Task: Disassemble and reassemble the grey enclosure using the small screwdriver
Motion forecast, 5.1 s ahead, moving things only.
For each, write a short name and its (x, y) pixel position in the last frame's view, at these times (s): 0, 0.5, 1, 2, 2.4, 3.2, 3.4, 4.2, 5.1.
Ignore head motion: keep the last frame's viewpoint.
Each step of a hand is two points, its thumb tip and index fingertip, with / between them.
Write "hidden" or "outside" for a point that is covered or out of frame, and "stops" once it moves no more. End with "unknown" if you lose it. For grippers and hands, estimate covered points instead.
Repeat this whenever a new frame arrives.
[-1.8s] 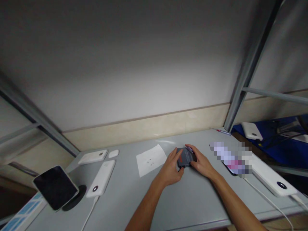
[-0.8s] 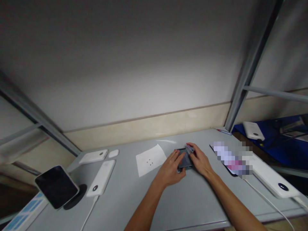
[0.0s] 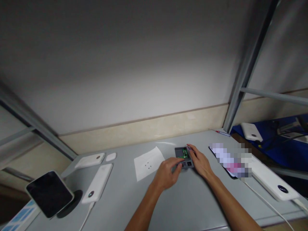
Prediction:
grey enclosure cover: (183, 165) (170, 154) (171, 150) (175, 150) stops
grey enclosure base: (183, 156) (187, 160) (190, 169) (187, 170) stops
green circuit board: (186, 153) (188, 158) (191, 166) (190, 168) (189, 168) (188, 167) (187, 166) (186, 166) (189, 167)
small screwdriver: (189, 150) (190, 151) (190, 158) (199, 148) (185, 150) (183, 152) (181, 153) stops
left hand: (181, 164)/(185, 161) (161, 146)/(164, 153) (172, 154)/(166, 147) (186, 181)/(186, 158) (188, 183)/(181, 162) (189, 183)/(183, 162) (189, 183)/(183, 161) (184, 166)/(185, 157) (182, 158)/(184, 160)
right hand: (190, 151)/(187, 145) (193, 158)/(187, 147) (195, 161)/(185, 156) (198, 146)/(198, 138) (185, 144)/(185, 140) (183, 148)/(180, 147) (183, 151)/(178, 151) (181, 149)/(177, 153) unknown

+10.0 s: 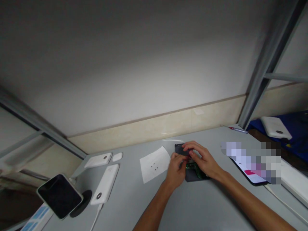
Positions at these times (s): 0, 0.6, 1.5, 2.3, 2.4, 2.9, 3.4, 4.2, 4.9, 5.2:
small screwdriver: (188, 155) (188, 153) (189, 153) (189, 154) (189, 154) (189, 154) (190, 153) (191, 151) (199, 146) (201, 148)
left hand: (185, 160)/(191, 160) (185, 160)/(190, 161) (184, 163)/(191, 161) (184, 163)/(191, 163) (184, 162)/(191, 162) (184, 166)/(191, 161) (184, 167)/(190, 161) (184, 163)/(189, 158) (158, 156)/(162, 150) (182, 163)/(184, 157)
right hand: (188, 151)/(184, 151) (187, 151)/(182, 150) (190, 149)/(183, 149) (188, 151)/(185, 152) (189, 150)/(186, 151) (189, 150)/(186, 151) (188, 150)/(186, 150) (193, 145)/(191, 145) (201, 137)/(202, 132) (202, 139)/(199, 138)

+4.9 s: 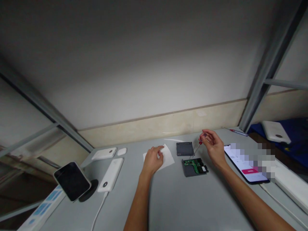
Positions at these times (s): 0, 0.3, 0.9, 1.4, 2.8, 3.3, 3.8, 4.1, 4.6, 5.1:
small screwdriver: (199, 144) (201, 146) (194, 150) (194, 150) (194, 149) (193, 149) (193, 149) (193, 150) stops
left hand: (160, 153)/(164, 147) (182, 160)/(184, 154) (196, 177)/(195, 159) (196, 176)/(194, 160) (196, 175)/(195, 158) (194, 171)/(194, 159) (195, 172)/(194, 158) (195, 171)/(195, 158) (195, 170)/(195, 157) (190, 164)/(196, 160)
right hand: (201, 136)/(203, 132) (202, 138)/(199, 137) (194, 144)/(193, 146) (193, 144)/(193, 146) (194, 143)/(189, 148) (192, 145)/(190, 150) (191, 145)/(190, 148) (191, 146)/(190, 150) (191, 146)/(188, 146) (193, 144)/(187, 143)

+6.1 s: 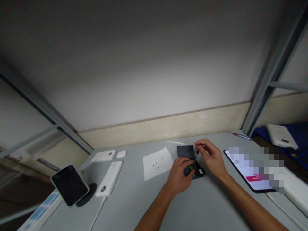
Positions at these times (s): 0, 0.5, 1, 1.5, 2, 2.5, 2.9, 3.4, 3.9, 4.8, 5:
green circuit board: (197, 169) (197, 170) (194, 171) (194, 171) (192, 170) (193, 167) (197, 162) (203, 156) (202, 157) (201, 155) (202, 152)
small screwdriver: (197, 152) (196, 155) (196, 155) (202, 149) (196, 157) (201, 155) (205, 158) hidden hidden hidden hidden
left hand: (193, 171)/(195, 164) (192, 172)/(195, 164) (193, 170)/(194, 168) (161, 158)/(163, 160) (164, 158)/(167, 158) (190, 178)/(189, 163) (187, 176)/(187, 157) (186, 175)/(188, 160) (185, 171)/(189, 167) (180, 161)/(184, 160) (178, 159)/(182, 156)
right hand: (198, 146)/(195, 146) (194, 149)/(191, 150) (198, 147)/(196, 148) (205, 141)/(205, 140) (195, 170)/(191, 160) (201, 176)/(191, 159) (203, 170)/(195, 156) (206, 163)/(201, 151) (205, 161)/(200, 150) (203, 155)/(198, 152) (205, 143)/(206, 157)

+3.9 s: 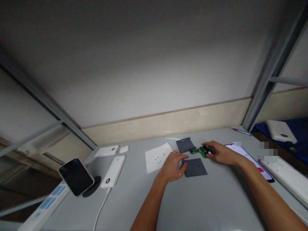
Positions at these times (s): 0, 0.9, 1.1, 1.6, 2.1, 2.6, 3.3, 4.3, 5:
green circuit board: (203, 151) (202, 148) (203, 145) (203, 141) (200, 140) (203, 145) (201, 158) (197, 161) (195, 161)
left hand: (186, 164)/(190, 160) (182, 155)/(186, 153) (180, 153)/(184, 150) (182, 155)/(186, 153) (188, 161)/(190, 152) (182, 155)/(184, 147) (191, 169)/(189, 157) (183, 161)/(183, 162) (182, 160)/(183, 160)
right hand: (206, 155)/(201, 145) (204, 148)/(199, 146) (206, 138)/(206, 151) (205, 138)/(202, 142) (202, 140)/(199, 140) (201, 149)/(202, 140) (205, 166)/(196, 153) (201, 174)/(191, 159) (199, 173)/(190, 160)

